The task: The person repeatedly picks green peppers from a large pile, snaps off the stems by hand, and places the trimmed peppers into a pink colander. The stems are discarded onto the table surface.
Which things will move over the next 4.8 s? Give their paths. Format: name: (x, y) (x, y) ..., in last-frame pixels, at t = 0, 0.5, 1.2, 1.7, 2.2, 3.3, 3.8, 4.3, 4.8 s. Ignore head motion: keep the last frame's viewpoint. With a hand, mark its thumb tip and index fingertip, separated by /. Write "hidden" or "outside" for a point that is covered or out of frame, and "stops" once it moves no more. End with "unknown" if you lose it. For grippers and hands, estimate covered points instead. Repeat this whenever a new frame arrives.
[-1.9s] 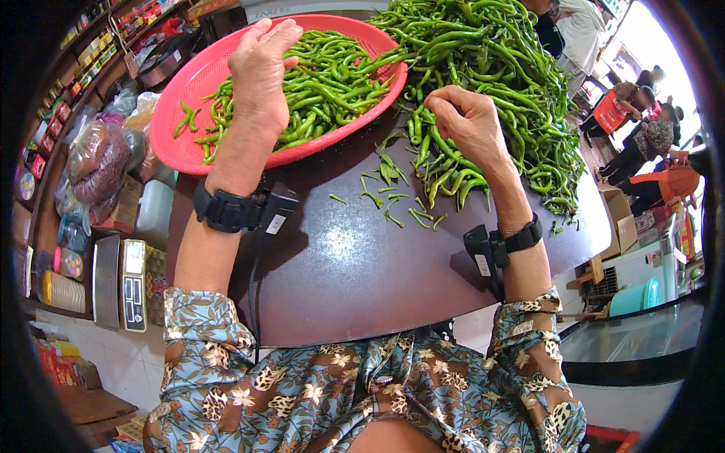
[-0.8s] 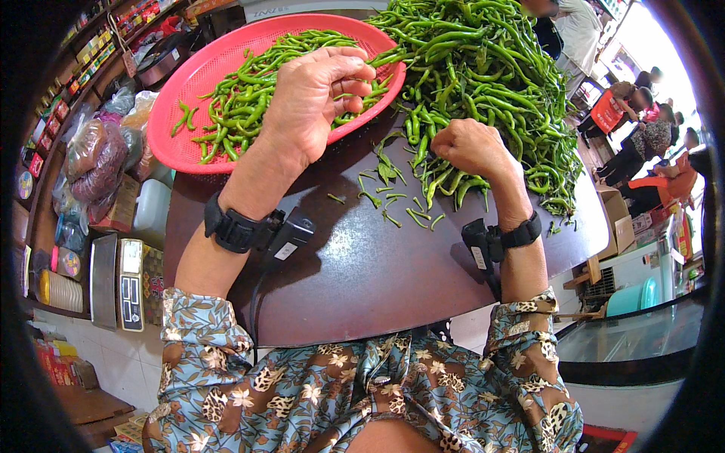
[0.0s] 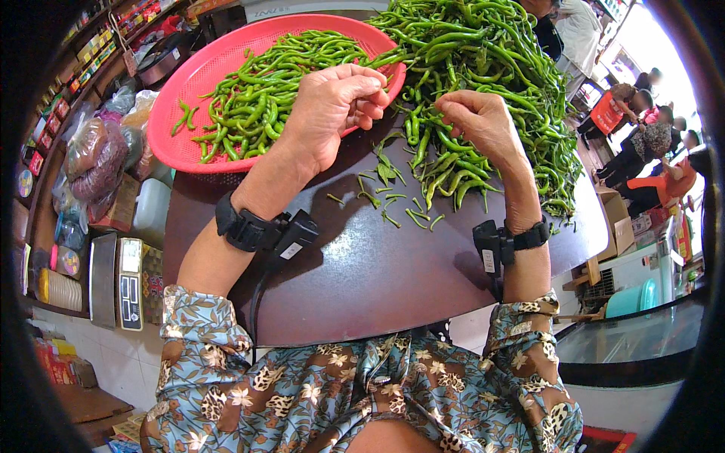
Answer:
long green pepper: hidden (451, 111) (456, 89) (405, 77) (398, 115) (403, 119) (403, 121) (404, 123) (405, 116)
left hand: (375, 82)/(382, 83) (382, 89)/(389, 93) (400, 105)/(406, 114) (392, 80)/(404, 83) (394, 87)/(403, 93) (401, 128)/(404, 113) stops
right hand: (446, 105)/(439, 107) (467, 98)/(458, 100) (478, 88)/(474, 81) (442, 97)/(435, 97) (421, 120)/(418, 126) (425, 121)/(421, 132) (431, 128)/(427, 135) (430, 128)/(426, 135) (430, 120)/(425, 131)

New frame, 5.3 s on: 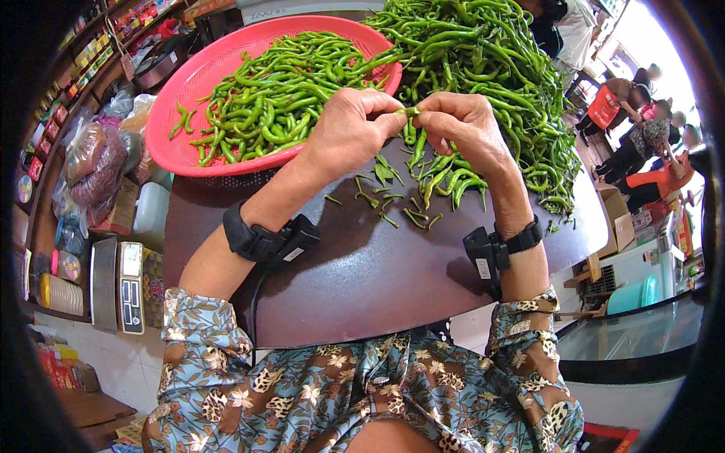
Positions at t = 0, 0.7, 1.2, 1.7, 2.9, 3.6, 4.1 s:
long green pepper: (402, 112) (402, 121) (403, 120) (403, 115) (281, 31) hidden hidden
left hand: (405, 120)/(403, 118) (402, 128)/(402, 121) (403, 127)/(402, 120) (403, 124)/(402, 120) (273, 20)/(261, 4) (353, 62)/(359, 54) (364, 71)/(372, 66)
right hand: (424, 117)/(417, 126) (425, 126)/(422, 138) (427, 117)/(423, 137) (426, 117)/(421, 133) (448, 101)/(439, 85) (469, 125)/(467, 124) (466, 131)/(466, 127)

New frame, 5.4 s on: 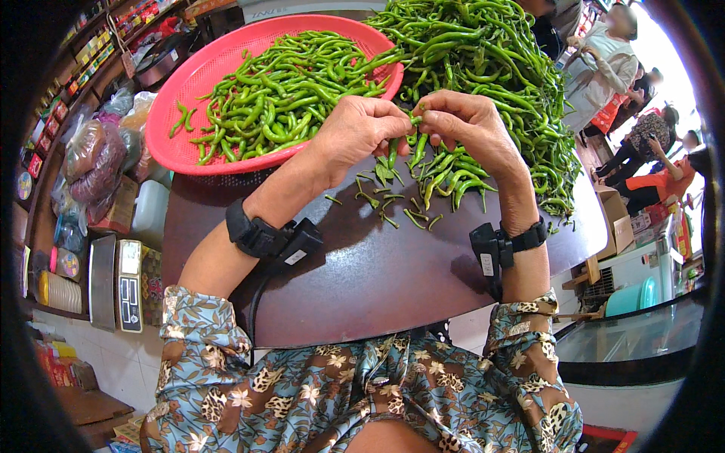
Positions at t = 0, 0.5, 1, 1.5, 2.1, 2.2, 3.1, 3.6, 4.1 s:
green pepper: (394, 145) (385, 145) (380, 146) (387, 149) (396, 147) (400, 149) (396, 116) hidden hidden
left hand: (410, 125)/(412, 133) (406, 124)/(408, 132) (405, 125)/(406, 136) (406, 125)/(407, 136) (408, 122)/(409, 134) (409, 121)/(411, 134) (391, 98)/(393, 103) (259, 39)/(265, 38) (372, 100)/(377, 106)
right hand: (427, 112)/(419, 115) (426, 122)/(419, 124) (425, 126)/(421, 129) (426, 125)/(424, 125) (422, 120)/(426, 120) (422, 118)/(426, 120) (447, 95)/(454, 120) (459, 91)/(455, 96) (452, 112)/(457, 117)

